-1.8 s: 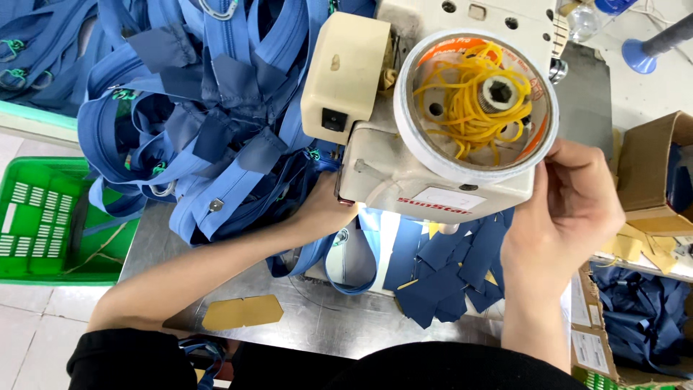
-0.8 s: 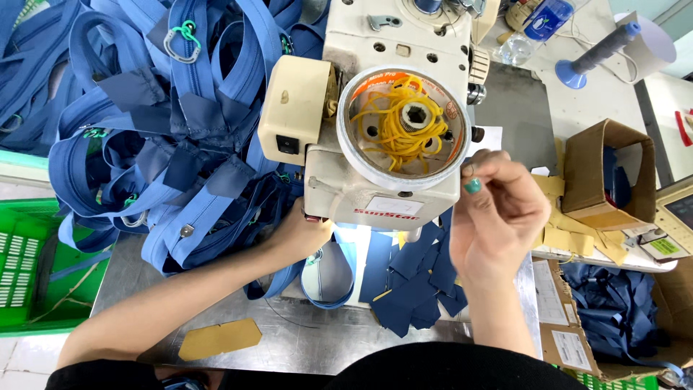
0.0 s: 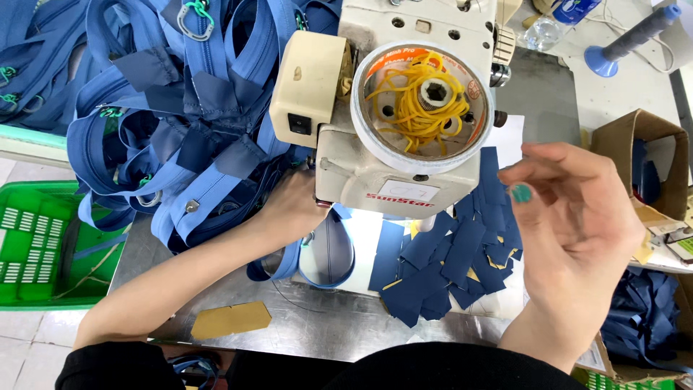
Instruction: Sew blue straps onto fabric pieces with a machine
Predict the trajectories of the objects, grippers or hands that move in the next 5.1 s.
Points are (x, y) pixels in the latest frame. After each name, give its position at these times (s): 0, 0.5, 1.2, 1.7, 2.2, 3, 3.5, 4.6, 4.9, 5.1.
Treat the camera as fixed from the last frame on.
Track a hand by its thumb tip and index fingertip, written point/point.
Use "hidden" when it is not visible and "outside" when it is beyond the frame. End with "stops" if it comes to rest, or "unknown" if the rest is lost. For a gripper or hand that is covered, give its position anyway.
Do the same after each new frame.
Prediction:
looped blue zipper strap: (325, 255) (343, 255) (343, 255) (307, 264) (266, 211) (271, 201) (266, 212) (278, 213) stops
tangled bunch of blue zipper straps: (184, 119) (184, 119) (192, 148) (186, 122) (198, 79) (198, 130) stops
left hand: (333, 190)/(342, 199) (307, 256)/(329, 224) (176, 222)/(170, 228) (57, 37)/(72, 14) outside (306, 244)/(331, 207) (326, 234)/(332, 207) (379, 282)/(405, 268) (377, 277)/(405, 268) (375, 274)/(406, 268)
right hand: (521, 182)/(534, 149) (526, 181)/(546, 152) (552, 179)/(564, 148) (557, 169)/(568, 141) (542, 173)/(560, 142) (586, 241)/(601, 211) (536, 213)/(522, 200) (516, 200)/(525, 190) (524, 200)/(528, 189) (529, 196)/(531, 183)

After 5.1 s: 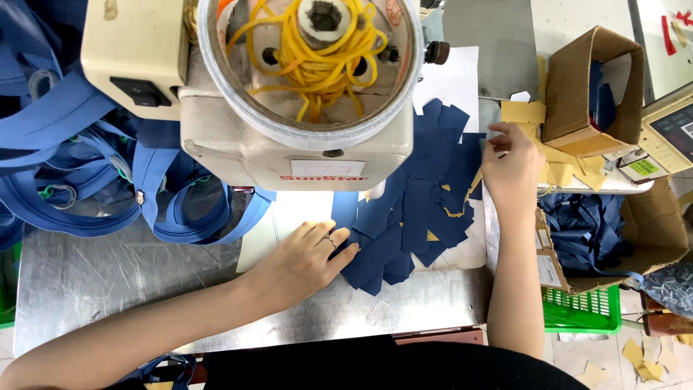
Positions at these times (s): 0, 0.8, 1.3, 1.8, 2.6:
heap of navy fabric pieces: (417, 200) (409, 207) (416, 203) (410, 213) (400, 232)
left hand: (328, 254)/(359, 244) (326, 251)/(361, 244) (331, 254)/(361, 244) (336, 262)/(361, 246) (340, 267)/(366, 252)
right hand: (486, 144)/(487, 129) (429, 148)/(445, 138) (440, 114)/(441, 99) (440, 113)/(443, 104) (465, 106)/(458, 91)

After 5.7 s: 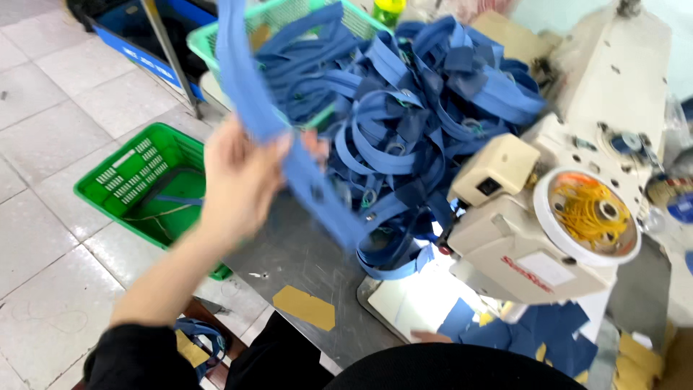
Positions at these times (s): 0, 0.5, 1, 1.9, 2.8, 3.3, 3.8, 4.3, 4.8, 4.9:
long blue zipper strap: (276, 135) outside (396, 382) (410, 356) (411, 356) (418, 358) stops
small navy fabric piece: hidden hidden hidden (449, 326) (442, 315) (438, 316) stops
left hand: (290, 142)/(287, 111) (286, 325)/(293, 327) (413, 369)/(433, 360) (431, 336)/(435, 339) (443, 315)/(442, 311) (444, 316)/(433, 312) (441, 314)/(420, 312) (442, 316)/(427, 316) (444, 316)/(434, 320) (444, 316)/(434, 321)

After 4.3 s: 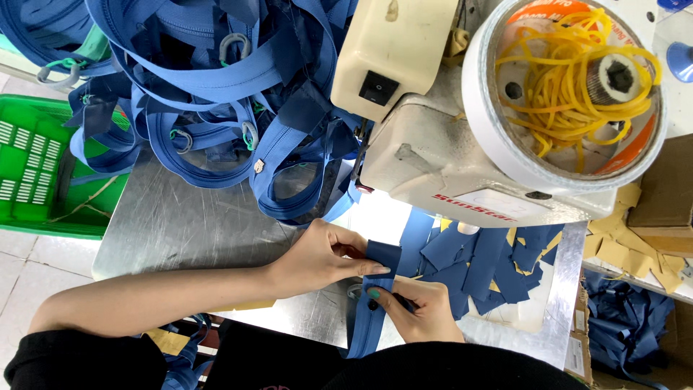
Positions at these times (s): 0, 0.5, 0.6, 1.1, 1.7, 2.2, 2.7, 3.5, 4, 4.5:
left hand: (384, 271)/(367, 275) (385, 273)/(376, 277) (385, 273)/(376, 278) (381, 269)/(359, 274) (384, 272)/(373, 275) (384, 277)/(359, 282) (383, 277)/(351, 281) (382, 277)/(352, 279) (382, 268)/(372, 266) (384, 217)/(392, 219)
right hand: (372, 290)/(397, 312) (373, 291)/(399, 313) (372, 292)/(400, 313) (404, 273)/(395, 268) (379, 302)/(374, 302) (381, 317)/(378, 303) (384, 322)/(379, 306) (380, 319)/(376, 301) (381, 313)/(381, 309) (394, 230)/(395, 239)

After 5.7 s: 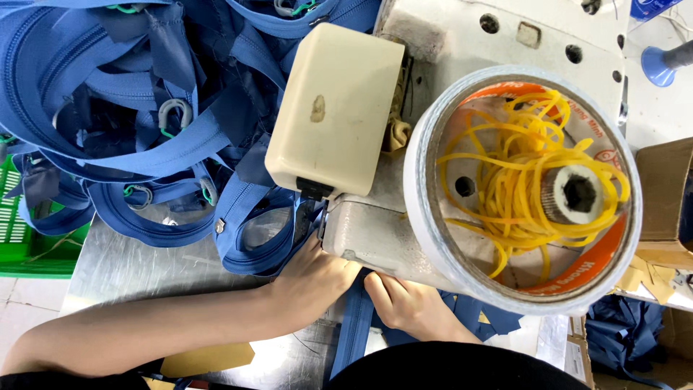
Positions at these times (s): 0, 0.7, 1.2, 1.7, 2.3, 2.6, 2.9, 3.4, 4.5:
left hand: (331, 269)/(335, 285) (335, 264)/(343, 268) (328, 257)/(340, 262) (334, 259)/(347, 264) (345, 254)/(352, 263) (338, 257)/(341, 266) (320, 244)/(374, 248) (338, 252)/(346, 269) (337, 247)/(354, 265)
right hand: (379, 276)/(382, 290) (392, 254)/(393, 272) (379, 255)/(389, 261) (380, 264)/(390, 261) (383, 254)/(398, 273) (383, 252)/(401, 275) (375, 258)/(399, 277) (373, 261)/(400, 283) (381, 258)/(391, 276)

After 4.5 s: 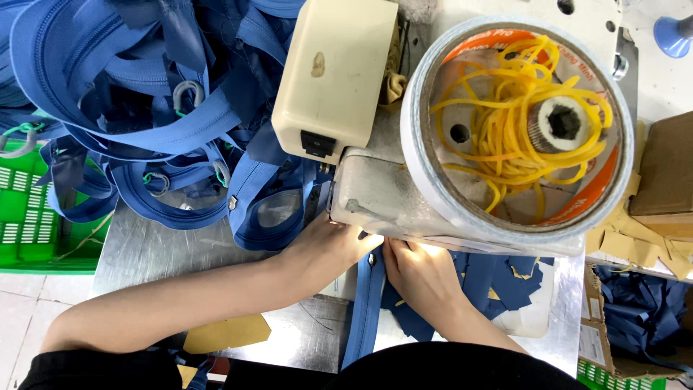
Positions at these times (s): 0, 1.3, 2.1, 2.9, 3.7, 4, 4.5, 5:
long blue zipper strap: (366, 307) (363, 306) (349, 306) (351, 315) (365, 308) (364, 310) (325, 304) (326, 294)
left hand: (344, 227)/(360, 244) (340, 228)/(364, 238) (340, 221)/(365, 226) (355, 205)/(380, 174) (341, 199)/(346, 202) (340, 202)/(365, 193) (315, 192)/(328, 196) (332, 363)/(340, 370)
right hand: (387, 238)/(397, 255) (393, 241)/(402, 261) (375, 231)/(384, 246) (587, 198)/(572, 171) (570, 201)/(575, 179) (570, 203)/(584, 186) (642, 186)/(687, 172) (692, 264)/outside

